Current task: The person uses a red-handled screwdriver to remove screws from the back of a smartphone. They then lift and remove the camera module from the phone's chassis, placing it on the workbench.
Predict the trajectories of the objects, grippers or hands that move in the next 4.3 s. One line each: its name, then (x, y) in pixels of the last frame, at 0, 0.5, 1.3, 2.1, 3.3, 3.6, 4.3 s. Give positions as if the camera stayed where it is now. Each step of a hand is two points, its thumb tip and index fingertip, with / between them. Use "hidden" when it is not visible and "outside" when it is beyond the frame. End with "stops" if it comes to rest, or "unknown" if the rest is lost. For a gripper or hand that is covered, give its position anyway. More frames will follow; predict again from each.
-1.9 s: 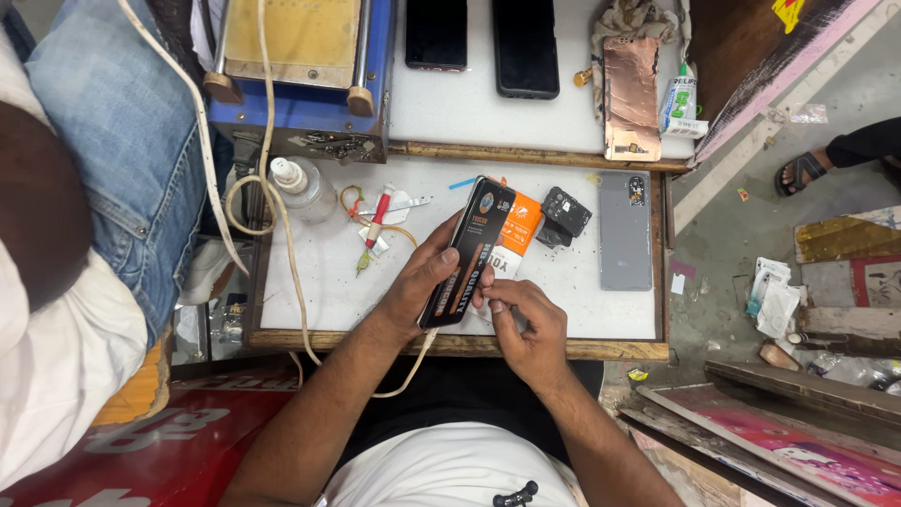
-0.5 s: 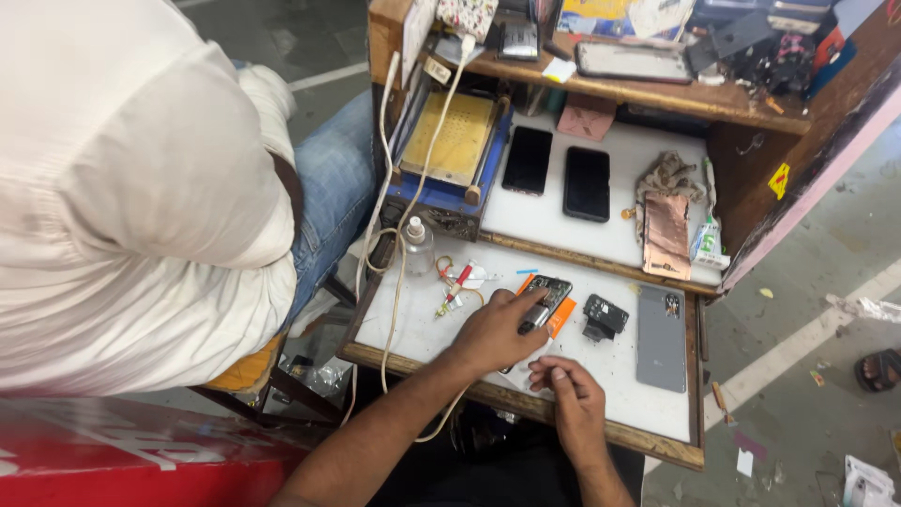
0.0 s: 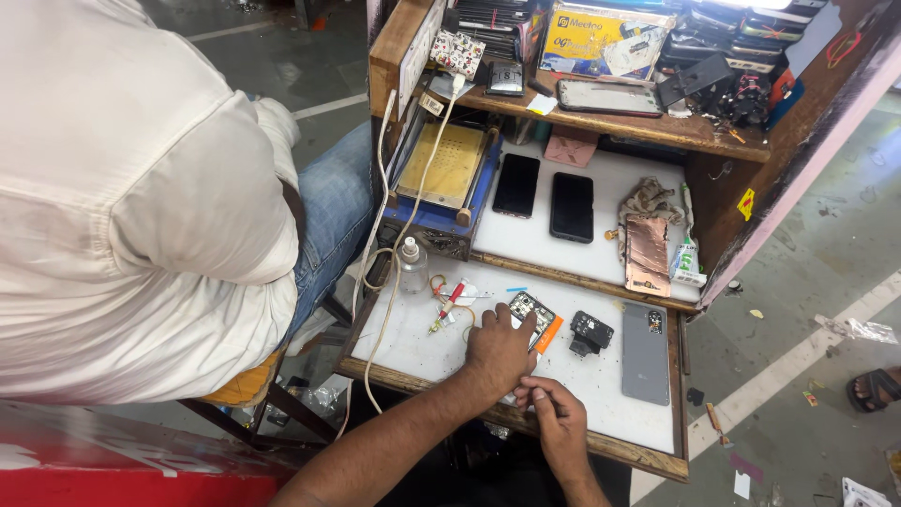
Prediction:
red-handled screwdriver: (448, 306) (448, 306) (448, 306) (448, 306) (466, 273) (487, 344) (493, 361)
left hand: (541, 353)/(536, 303) (544, 349)/(538, 294) (479, 367)/(477, 335) (484, 358)/(481, 330) (463, 286)/(463, 262) (503, 352)/(487, 310) (509, 374)/(494, 337)
right hand: (529, 376)/(512, 364) (523, 371)/(507, 359) (544, 404)/(533, 391) (542, 404)/(541, 381) (529, 401)/(527, 385) (529, 402)/(526, 387) (523, 405)/(522, 391)

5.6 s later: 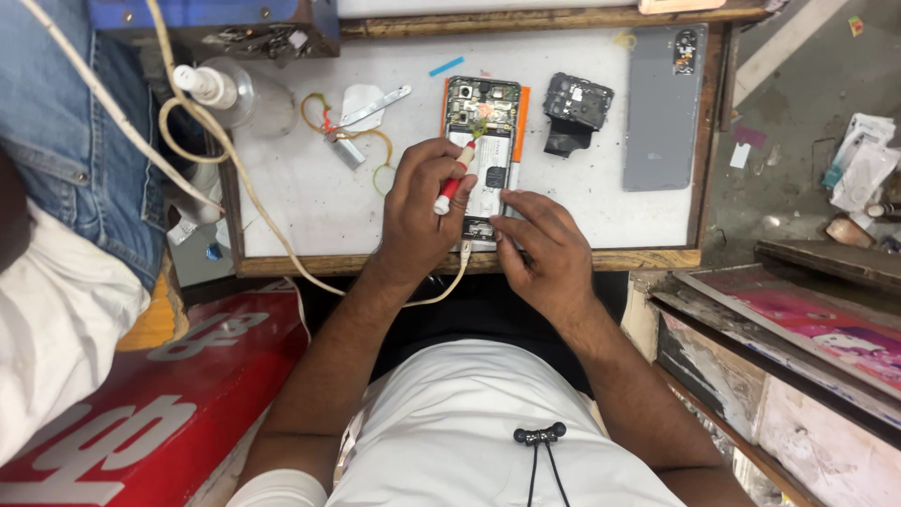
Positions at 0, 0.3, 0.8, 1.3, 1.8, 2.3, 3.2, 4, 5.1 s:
red-handled screwdriver: (458, 172) (460, 172) (464, 169) (445, 176) (429, 233) (438, 229) hidden hidden hidden
left hand: (475, 177)/(457, 165) (474, 179)/(463, 167) (485, 181)/(472, 161) (465, 183)/(448, 163) (451, 235)/(413, 201) (462, 232)/(435, 206) (484, 238)/(465, 225) (474, 257)/(487, 245) (481, 250)/(490, 234)
right hand: (503, 233)/(497, 218) (502, 235)/(496, 220) (502, 235)/(496, 220) (503, 236)/(499, 221) (672, 501)/outside (642, 498)/outside (560, 257)/(539, 252) (538, 180)/(531, 131) (536, 162)/(517, 107)

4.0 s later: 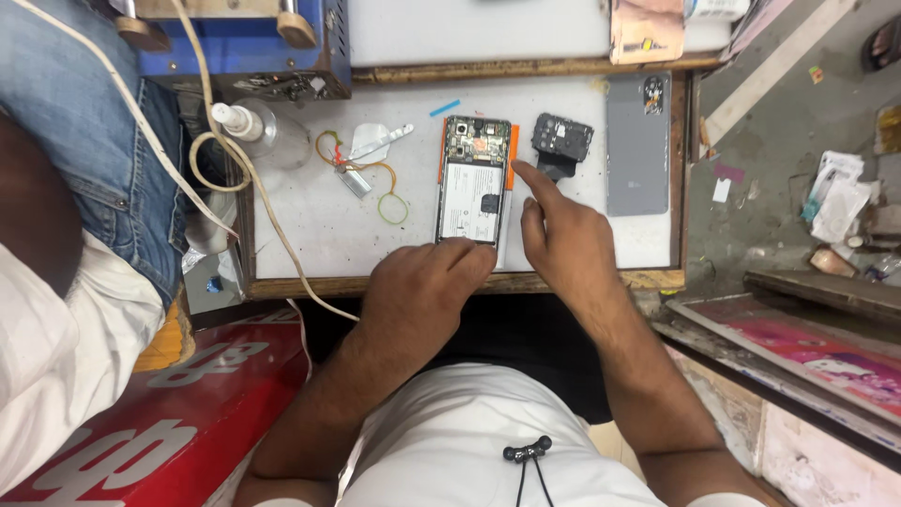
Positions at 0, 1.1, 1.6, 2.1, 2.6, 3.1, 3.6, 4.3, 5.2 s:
left hand: (472, 274)/(483, 263) (479, 268)/(487, 253) (469, 254)/(479, 230) (480, 251)/(484, 226) (481, 253)/(480, 233) (486, 249)/(483, 228) (468, 254)/(461, 219) (453, 246)/(438, 206) (466, 253)/(453, 216)
right hand: (529, 206)/(522, 163) (528, 190)/(509, 142) (508, 267)/(496, 257) (496, 259)/(492, 243) (498, 260)/(492, 245) (499, 260)/(491, 244) (491, 262)/(489, 248) (536, 236)/(539, 229) (538, 232)/(546, 231)

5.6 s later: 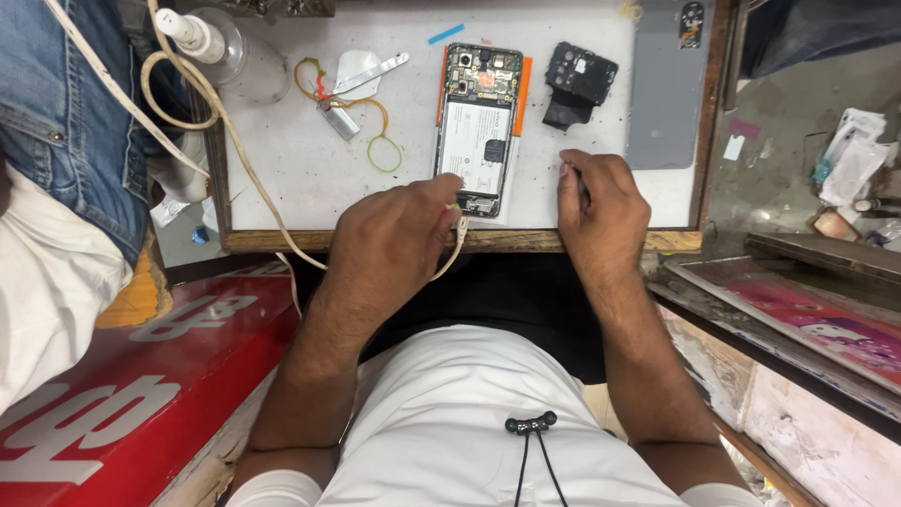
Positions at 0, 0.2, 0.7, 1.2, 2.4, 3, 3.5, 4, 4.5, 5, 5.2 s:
left hand: (455, 211)/(455, 183) (442, 224)/(457, 198) (467, 210)/(459, 182) (461, 210)/(462, 188) (461, 220)/(471, 190) (468, 212)/(455, 184) (468, 194)/(432, 182) (469, 194)/(441, 176) (473, 201)/(456, 189) (496, 232)/(494, 215) (470, 213)/(486, 196)
right hand: (567, 167)/(568, 157) (565, 173)/(564, 162) (561, 175)/(560, 164) (559, 177)/(556, 168) (492, 213)/(484, 196) (493, 212)/(485, 197) (482, 219)/(480, 198) (542, 181)/(542, 169) (534, 185)/(532, 171) (503, 218)/(497, 193) (507, 214)/(499, 193)

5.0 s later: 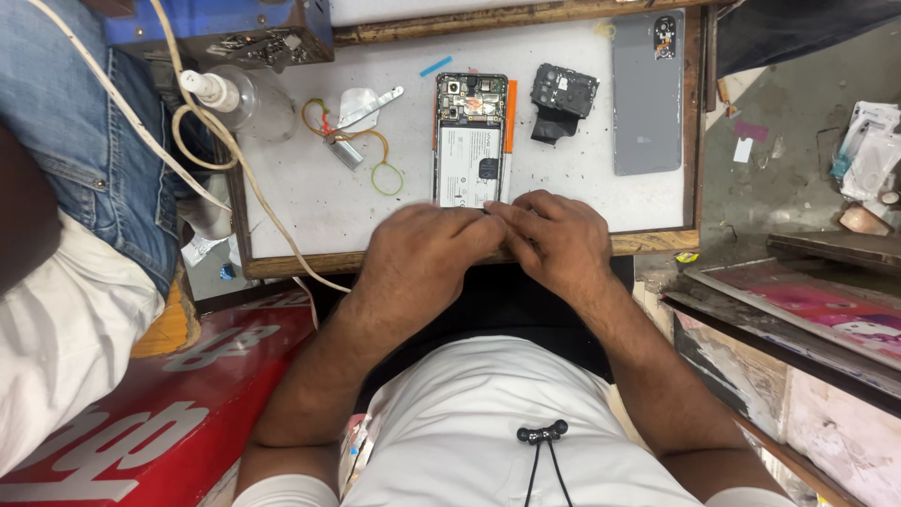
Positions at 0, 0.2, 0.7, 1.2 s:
left hand: (494, 242)/(491, 226) (468, 226)/(481, 208) (476, 231)/(483, 200) (478, 231)/(478, 198)

